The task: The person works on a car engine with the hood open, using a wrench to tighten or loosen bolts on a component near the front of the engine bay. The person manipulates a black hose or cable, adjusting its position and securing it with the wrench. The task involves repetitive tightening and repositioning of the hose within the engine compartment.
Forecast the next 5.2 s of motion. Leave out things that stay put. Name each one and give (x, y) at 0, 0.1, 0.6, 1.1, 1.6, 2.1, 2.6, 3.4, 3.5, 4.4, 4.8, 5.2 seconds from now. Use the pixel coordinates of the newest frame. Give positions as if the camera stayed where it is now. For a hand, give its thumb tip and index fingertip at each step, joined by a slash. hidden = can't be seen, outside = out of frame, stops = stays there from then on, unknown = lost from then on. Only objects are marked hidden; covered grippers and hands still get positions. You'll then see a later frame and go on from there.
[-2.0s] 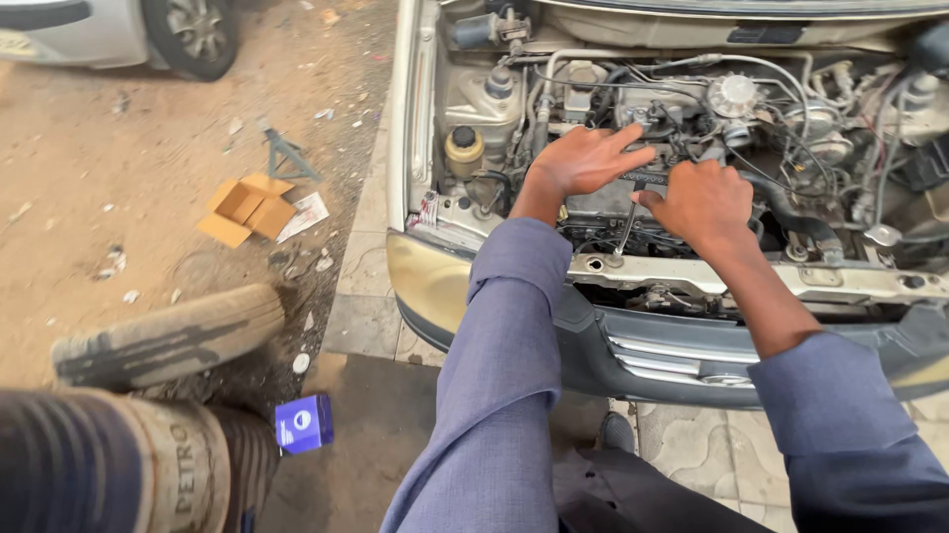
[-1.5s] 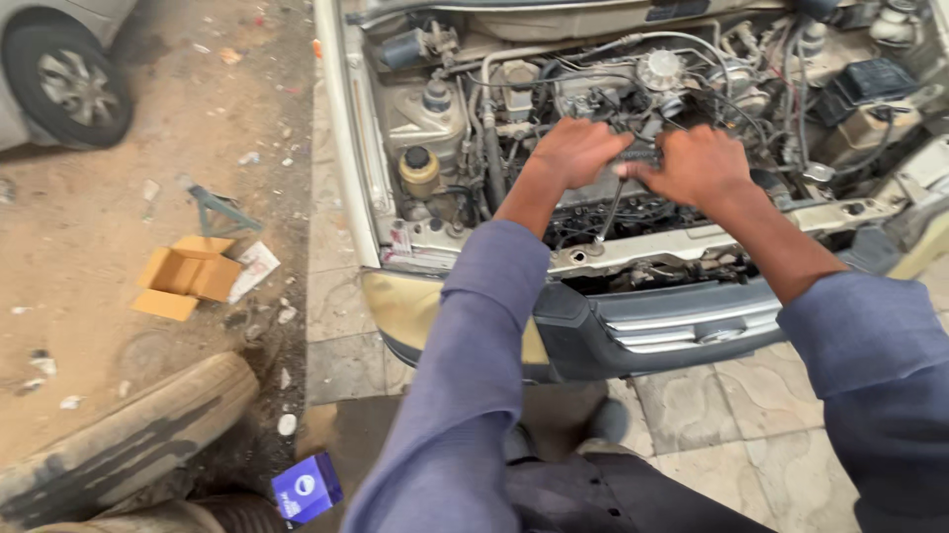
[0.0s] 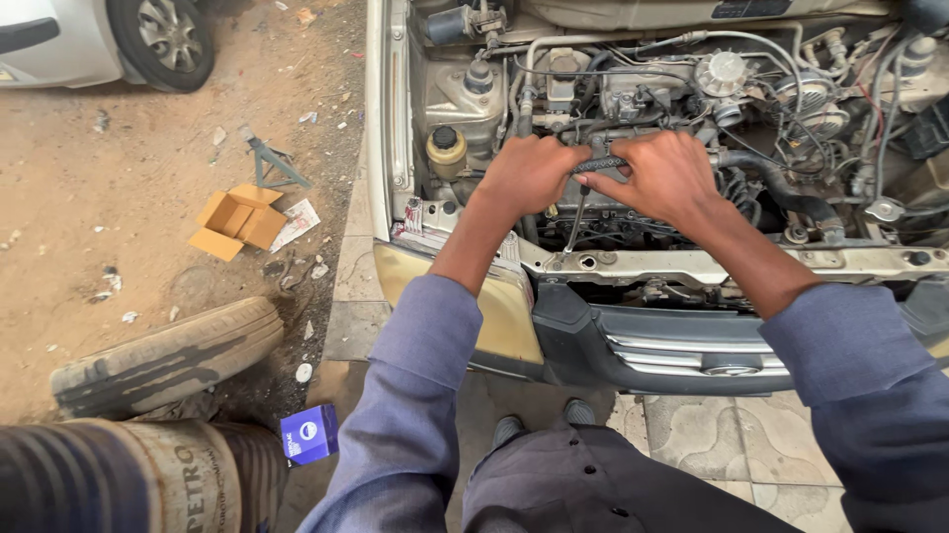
T-handle socket wrench with black grip: (584, 184) (585, 187) (584, 190) (585, 189) (580, 187) (577, 187) (577, 187) (577, 188) (577, 189) (602, 185) (584, 199) (608, 184)
left hand: (568, 170)/(587, 153) (566, 174)/(588, 157) (565, 179)/(587, 162) (573, 187)/(584, 170) (559, 190)/(570, 165) (559, 192)/(571, 167) (561, 188)/(570, 167) (560, 191)/(571, 170) (564, 189)/(573, 168) (585, 217)/(582, 197) (568, 195)/(576, 179) (602, 220)/(589, 193)
right hand: (583, 182)/(627, 174) (586, 185)/(627, 172) (585, 190)/(625, 177) (590, 193)/(626, 169) (582, 189)/(605, 160) (581, 190)/(608, 161) (581, 190)/(606, 160) (581, 192)/(609, 160) (581, 192)/(610, 162) (609, 205)/(613, 172) (598, 205)/(605, 173) (610, 211)/(611, 177)

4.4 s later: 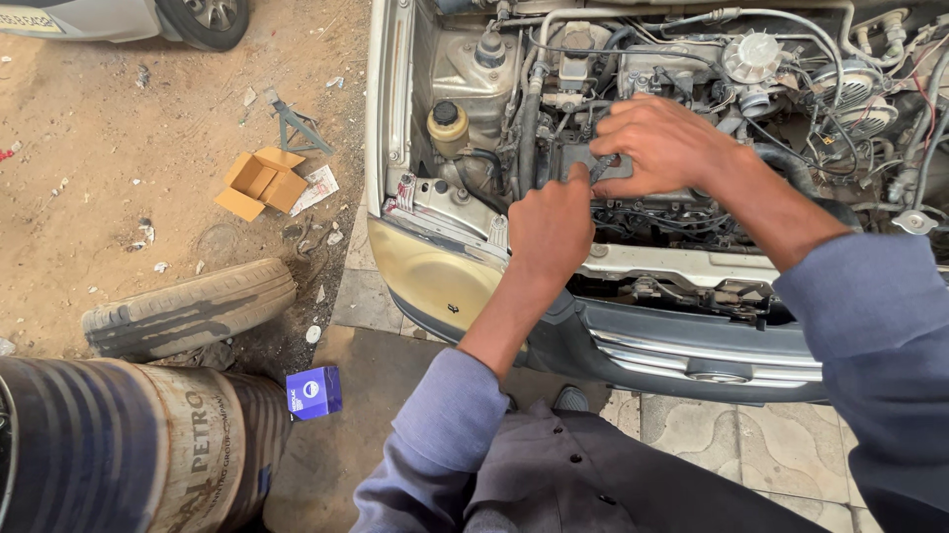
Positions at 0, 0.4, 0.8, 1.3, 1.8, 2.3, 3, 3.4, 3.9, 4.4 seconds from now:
T-handle socket wrench with black grip: (596, 175) (579, 188) (602, 174) (617, 165) (587, 149) (565, 169) (568, 177) (563, 192) (557, 193) (581, 178)
left hand: (576, 207)/(574, 186) (561, 183)/(571, 167) (592, 212)/(582, 182) (617, 208)/(598, 168) (569, 169)/(567, 153) (547, 161)/(556, 131) (551, 153)/(566, 137) (540, 164)/(557, 154) (538, 158)/(557, 152) (560, 151)/(588, 129)
right hand: (602, 196)/(610, 161) (593, 196)/(607, 161) (601, 203)/(606, 167) (620, 196)/(608, 149) (594, 154)/(596, 134) (582, 150)/(579, 126) (577, 158)/(597, 128) (550, 183)/(599, 171) (553, 194)/(591, 197) (571, 170)/(629, 184)

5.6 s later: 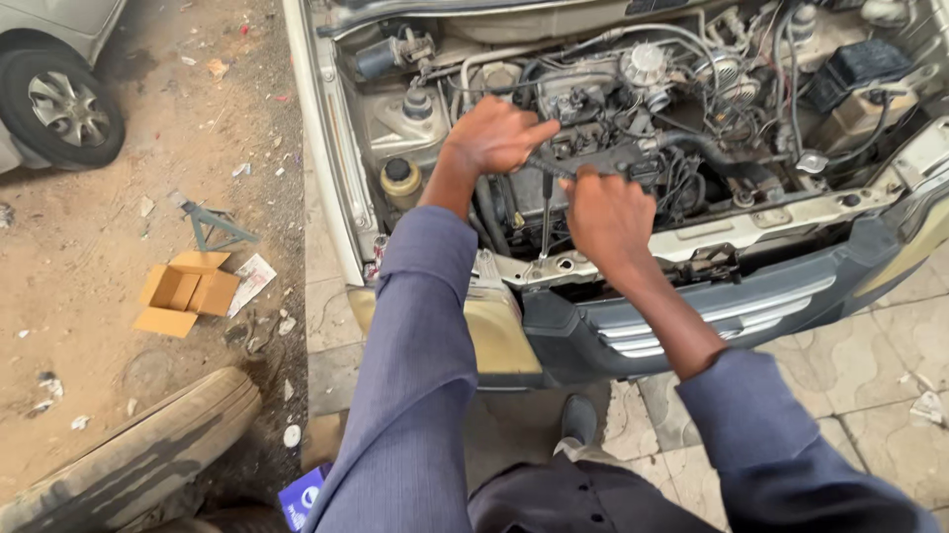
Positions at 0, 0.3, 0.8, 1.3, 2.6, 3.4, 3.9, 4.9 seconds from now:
T-handle socket wrench with black grip: (547, 185) (548, 184) (547, 205) (555, 209) (581, 209) (602, 217) (590, 211) (560, 200)
left hand: (526, 141)/(551, 125) (540, 144)/(539, 129) (540, 173)/(526, 177) (541, 193)/(539, 181) (592, 157)/(569, 159) (643, 179)/(655, 154) (557, 228)/(551, 197) (583, 235)/(552, 221)
right hand: (563, 185)/(583, 193) (561, 184)/(585, 189) (595, 248)/(546, 204) (593, 271)/(571, 228) (562, 240)/(581, 230) (570, 237)/(585, 230) (587, 238)/(570, 201) (573, 214)/(561, 182)

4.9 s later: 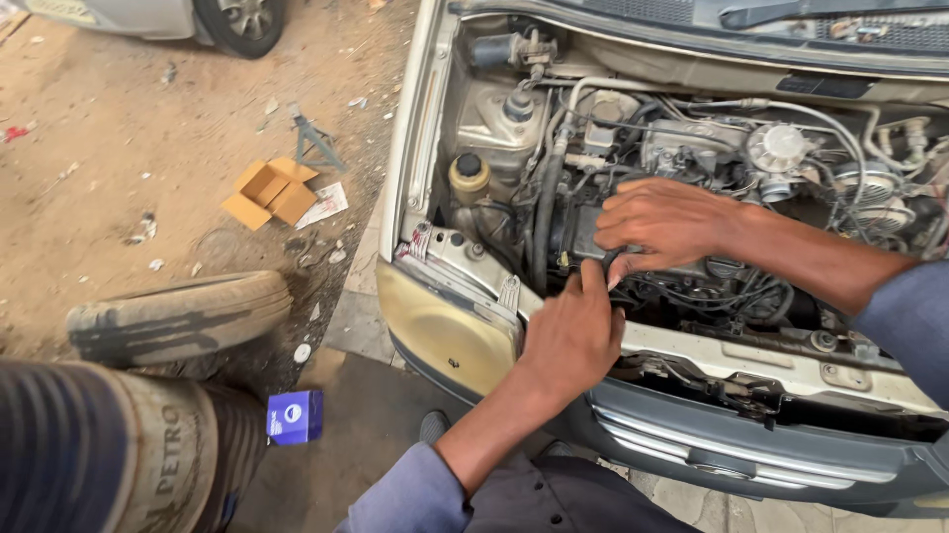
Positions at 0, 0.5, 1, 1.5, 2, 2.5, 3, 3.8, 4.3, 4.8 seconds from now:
T-handle socket wrench with black grip: (608, 266) (596, 258) (596, 254) (597, 272) (615, 281) (705, 204) (577, 228) (540, 234) stops
left hand: (614, 313)/(589, 285) (581, 281)/(580, 272) (589, 265)/(580, 258) (585, 259)/(585, 244) (611, 237)/(635, 243) (688, 162)/(724, 167) (554, 193)/(583, 195) (516, 207)/(546, 204) (517, 209)/(554, 211) (526, 218)/(553, 212)
right hand: (615, 286)/(619, 247) (595, 275)/(601, 240) (597, 269)/(609, 232) (591, 265)/(627, 266) (601, 282)/(650, 292) (700, 214)/(751, 258) (566, 224)/(607, 239) (534, 229)/(569, 232) (539, 232)/(577, 240) (538, 231)/(577, 240)

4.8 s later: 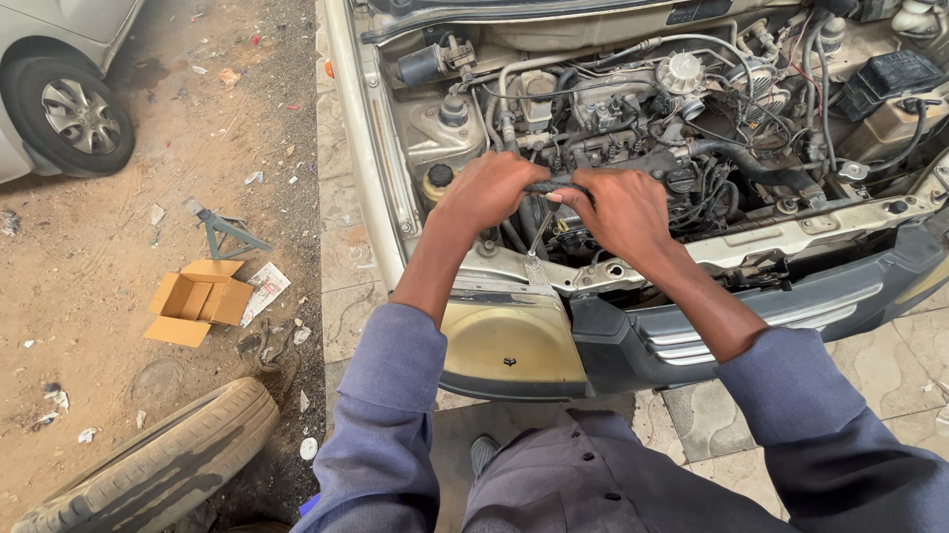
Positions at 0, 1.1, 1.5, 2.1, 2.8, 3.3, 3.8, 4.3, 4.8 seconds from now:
T-handle socket wrench with black grip: (553, 201) (554, 198) (556, 197) (558, 199) (568, 226) (533, 193) (546, 185) (536, 172) (535, 189)
left hand: (526, 193)/(547, 178) (515, 180)/(547, 172) (520, 178)/(546, 165) (540, 165)/(554, 156) (574, 236)/(547, 249) (574, 217)/(570, 225) (588, 158)/(585, 172) (508, 188)/(498, 201) (542, 225)/(556, 231)
right hand: (550, 195)/(580, 193) (549, 191)/(582, 188) (555, 191)/(586, 199) (557, 210)/(583, 211) (580, 183)/(602, 194) (486, 165)/(472, 97) (533, 233)/(493, 261) (581, 171)/(573, 157) (531, 194)/(491, 175)

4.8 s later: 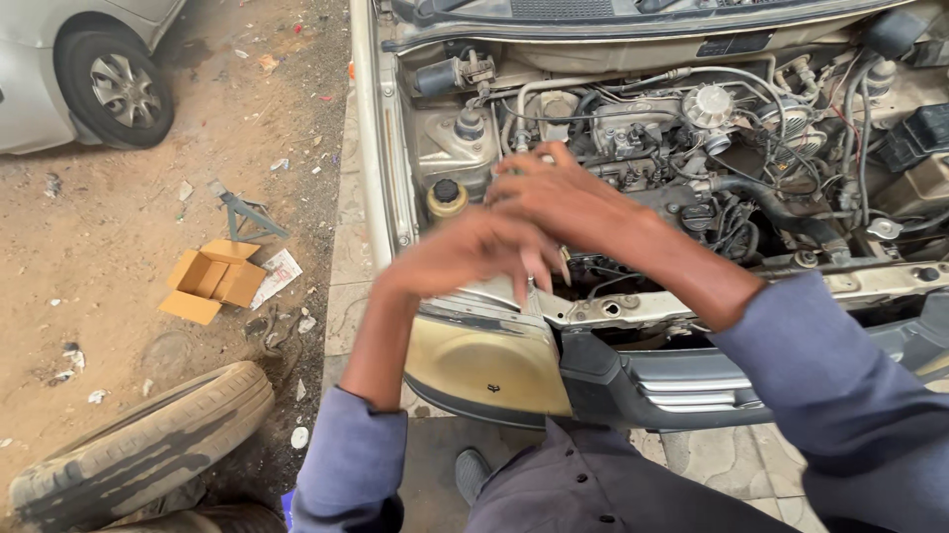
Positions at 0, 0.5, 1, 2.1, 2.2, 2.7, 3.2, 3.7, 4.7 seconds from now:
T-handle socket wrench with black grip: (531, 222) (526, 211) (545, 189) (540, 206) (538, 203) (538, 201) (532, 210) (554, 206) (543, 211)
left hand: (530, 264)/(546, 270) (530, 182)/(516, 194) (568, 237)/(575, 245) (528, 184)/(504, 193) (525, 189)/(500, 210) (512, 234)/(535, 227) (534, 157)/(556, 130) (529, 199)/(522, 195) (499, 203)/(493, 208)
right hand: (530, 225)/(491, 201) (590, 251)/(535, 249) (532, 197)/(550, 169) (617, 219)/(568, 227) (598, 214)/(578, 205) (538, 206)/(531, 186) (529, 237)/(544, 219) (585, 200)/(566, 183) (554, 202)/(554, 184)

